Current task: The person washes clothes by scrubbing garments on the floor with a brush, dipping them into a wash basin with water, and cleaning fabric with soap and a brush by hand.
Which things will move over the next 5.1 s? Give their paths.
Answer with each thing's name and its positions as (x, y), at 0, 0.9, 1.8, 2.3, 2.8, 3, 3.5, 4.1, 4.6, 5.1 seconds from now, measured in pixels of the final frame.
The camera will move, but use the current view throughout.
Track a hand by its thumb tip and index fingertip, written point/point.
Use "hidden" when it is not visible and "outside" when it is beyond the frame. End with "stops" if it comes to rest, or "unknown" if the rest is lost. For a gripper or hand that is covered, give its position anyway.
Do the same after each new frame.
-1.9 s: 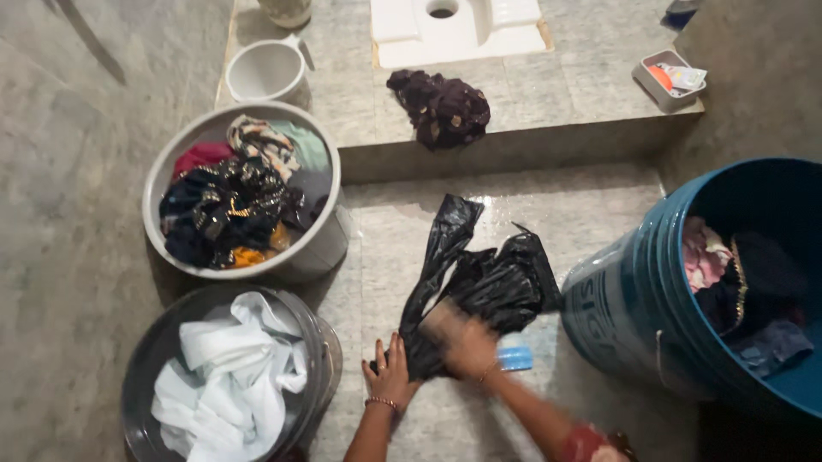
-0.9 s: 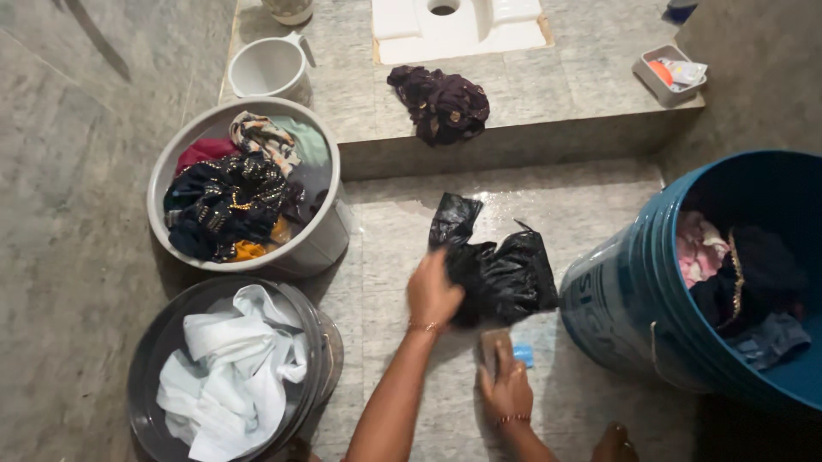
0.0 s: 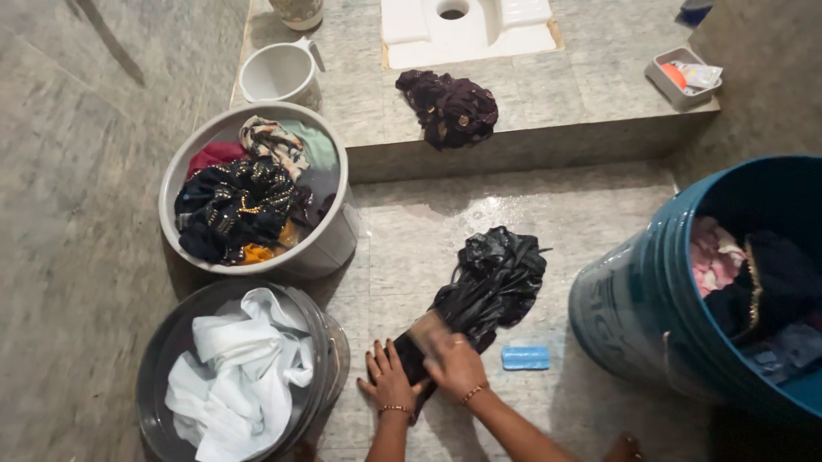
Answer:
wet black garment: (482, 295) (469, 306) (466, 307) (474, 303) (505, 247) (557, 219) (487, 290) stops
wooden scrub brush: (432, 335) (509, 275) (496, 275) (529, 275) (534, 326) (548, 323) (460, 317) (427, 354) (435, 358) (434, 356)
left hand: (428, 384)/(388, 337) (432, 373)/(391, 333) (433, 370)/(391, 332) (433, 383)/(396, 333) (486, 246)/(498, 214) (538, 261)/(566, 221) (437, 381)/(392, 338) (433, 376)/(401, 332) stops
right hand: (435, 358)/(438, 321) (493, 300)/(500, 269) (486, 299)/(483, 279) (506, 299)/(532, 287) (512, 334)/(547, 316) (522, 328)/(560, 317) (451, 339)/(467, 308) (457, 356)/(439, 325) (461, 361)/(451, 331) (456, 362)/(438, 340)

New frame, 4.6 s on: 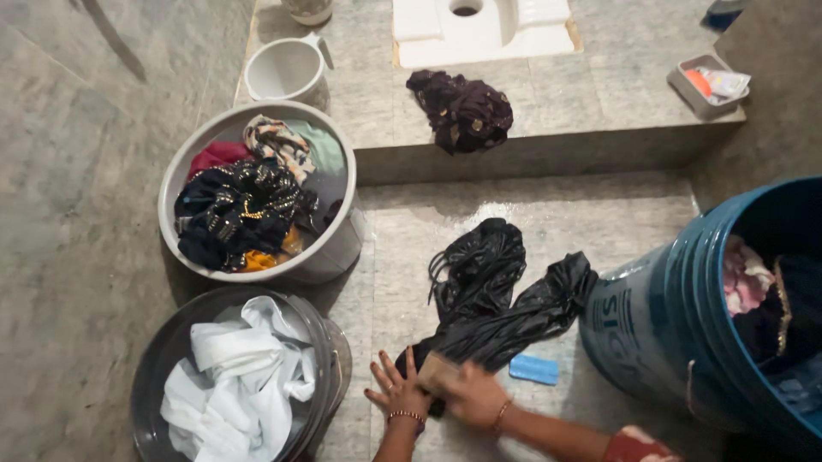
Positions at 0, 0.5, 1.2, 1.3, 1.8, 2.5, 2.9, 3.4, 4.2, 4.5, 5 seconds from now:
wet black garment: (497, 305) (492, 309) (486, 313) (484, 306) (624, 253) (507, 292) (503, 301) (507, 300) (507, 286) (495, 303) (497, 304)
wooden scrub brush: (441, 375) (440, 373) (559, 295) (541, 294) (499, 309) (439, 330) (423, 364) (437, 360) (491, 293) (545, 266) (555, 270)
left hand: (443, 393)/(407, 347) (438, 389)/(407, 345) (442, 390)/(408, 360) (446, 376)/(419, 356) (589, 295)/(598, 244) (433, 383)/(398, 346) (432, 381)/(408, 351) (434, 376)/(410, 341) (442, 377)/(410, 340) stops
right hand: (467, 379)/(457, 348) (462, 381)/(445, 357) (532, 311)/(555, 294) (528, 307)/(556, 284) (561, 298)/(601, 294) (451, 353)/(443, 315) (464, 340)/(471, 309) (467, 349)/(459, 317) (487, 321)/(498, 305) (517, 287)/(541, 273) (529, 289)/(552, 276)

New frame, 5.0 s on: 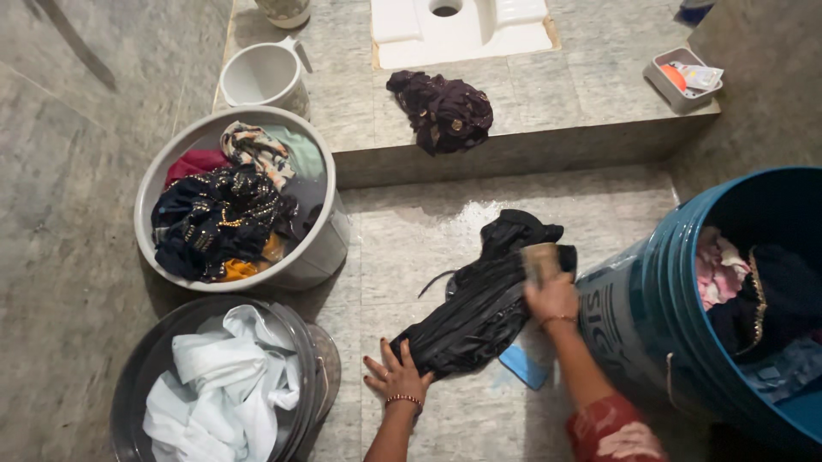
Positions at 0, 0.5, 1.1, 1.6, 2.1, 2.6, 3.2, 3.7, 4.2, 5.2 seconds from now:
wet black garment: (485, 300) (484, 290) (513, 256) (459, 283) (452, 283) (445, 293) (456, 292) (450, 295) (453, 314) (467, 308)
wooden scrub brush: (541, 264) (526, 270) (581, 262) (542, 294) (544, 276) (523, 283) (541, 248) (521, 201) (482, 280) (461, 284)
left hand: (433, 375)/(401, 340) (420, 334)/(411, 309) (462, 297)/(444, 273) (452, 337)/(444, 300) (420, 346)/(397, 322) (418, 352)/(395, 326) (422, 342)/(406, 318) (420, 314)/(411, 295) (441, 384)/(399, 333) (443, 372)/(394, 333)
right hand: (516, 285)/(539, 271) (505, 284)/(529, 256) (574, 261)/(608, 248) (526, 298)/(556, 282) (512, 295)/(535, 270) (502, 305)/(523, 277) (530, 247)/(558, 236) (515, 207)/(534, 186) (467, 306)/(492, 290) (461, 319)/(466, 289)

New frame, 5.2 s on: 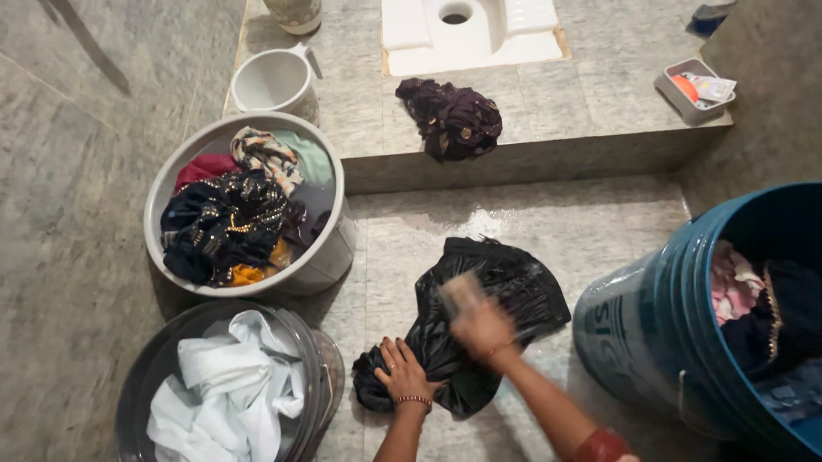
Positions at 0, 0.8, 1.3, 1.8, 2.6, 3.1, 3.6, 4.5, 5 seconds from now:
wet black garment: (469, 318) (466, 324) (469, 325) (472, 332) (469, 288) (465, 299) (468, 298) (482, 287) (482, 288)
wooden scrub brush: (464, 294) (532, 256) (543, 258) (534, 272) (596, 251) (496, 278) (525, 265) (441, 292) (448, 284)
left hand: (444, 382)/(396, 342) (443, 380)/(397, 335) (442, 380)/(398, 336) (430, 379)/(408, 339) (423, 374)/(416, 324) (428, 398)/(383, 347) (428, 393)/(385, 341) stops
right hand: (463, 329)/(469, 298) (504, 274)/(523, 251) (515, 265)/(533, 239) (520, 285)/(539, 255) (582, 252)/(629, 228) (493, 310)/(486, 275) (503, 291)/(513, 260) (449, 317)/(441, 293) (458, 311)/(452, 291)

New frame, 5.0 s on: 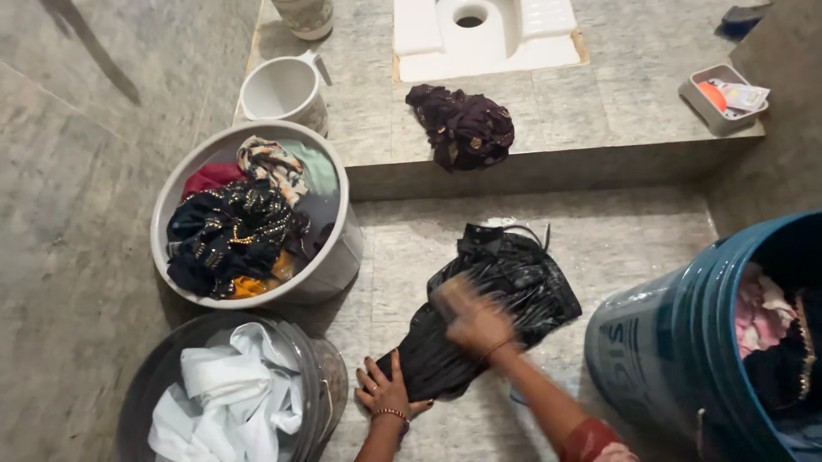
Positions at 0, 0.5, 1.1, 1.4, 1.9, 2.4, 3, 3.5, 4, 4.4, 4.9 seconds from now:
wooden scrub brush: (455, 298) (470, 296) (536, 274) (411, 342) (414, 339) (428, 323) (422, 329) (422, 325) (440, 319) (571, 257) (593, 260)
left hand: (433, 407)/(393, 352) (435, 402)/(394, 345) (433, 402)/(393, 345) (434, 398)/(395, 343) (435, 399)/(397, 346) (436, 396)/(396, 345) (437, 400)/(397, 342) (435, 398)/(396, 342) (435, 399)/(394, 341) (436, 400)/(397, 341) (433, 391)/(413, 349)
right hand: (465, 327)/(458, 305) (475, 338)/(477, 304) (517, 293)/(541, 278) (431, 363)/(424, 326) (429, 358)/(428, 316) (436, 341)/(438, 300) (436, 353)/(437, 308) (431, 352)/(433, 306) (444, 350)/(452, 310) (552, 273)/(578, 237) (518, 278)/(529, 240)

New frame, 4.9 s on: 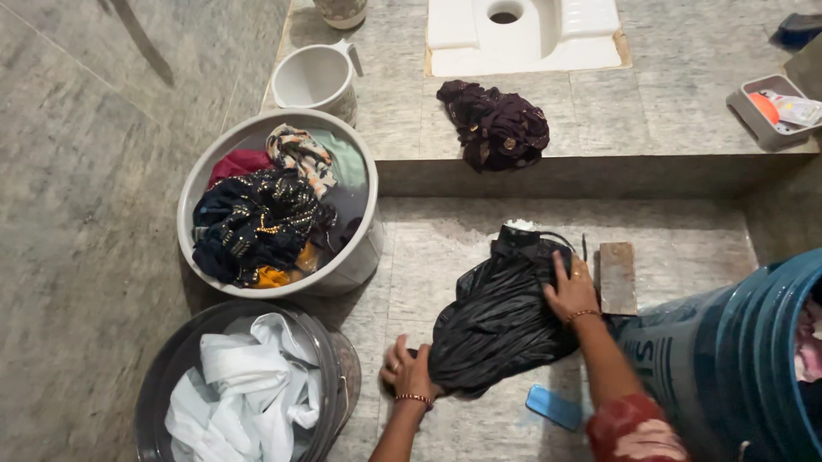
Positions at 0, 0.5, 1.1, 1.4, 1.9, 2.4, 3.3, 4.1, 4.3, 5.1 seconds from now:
wet black garment: (503, 312) (482, 318) (468, 315) (475, 341) (476, 305) (469, 322) (457, 296) (292, 172) (306, 162) (314, 183)
left hand: (443, 392)/(426, 348) (479, 343)/(464, 307) (462, 278)/(455, 260) (474, 317)/(467, 308) (457, 298)/(458, 289) (469, 319)/(428, 292) (444, 265)/(434, 265) (301, 178)/(276, 166) (317, 179)/(297, 168) (317, 195)/(297, 157)
right hand: (539, 285)/(553, 247) (496, 311)/(499, 303) (481, 297)/(491, 281) (483, 334)/(498, 325) (484, 304)/(487, 303) (470, 328)/(485, 301) (470, 270)/(476, 274) (313, 195)/(317, 185) (331, 199)/(333, 188) (328, 197)/(326, 185)

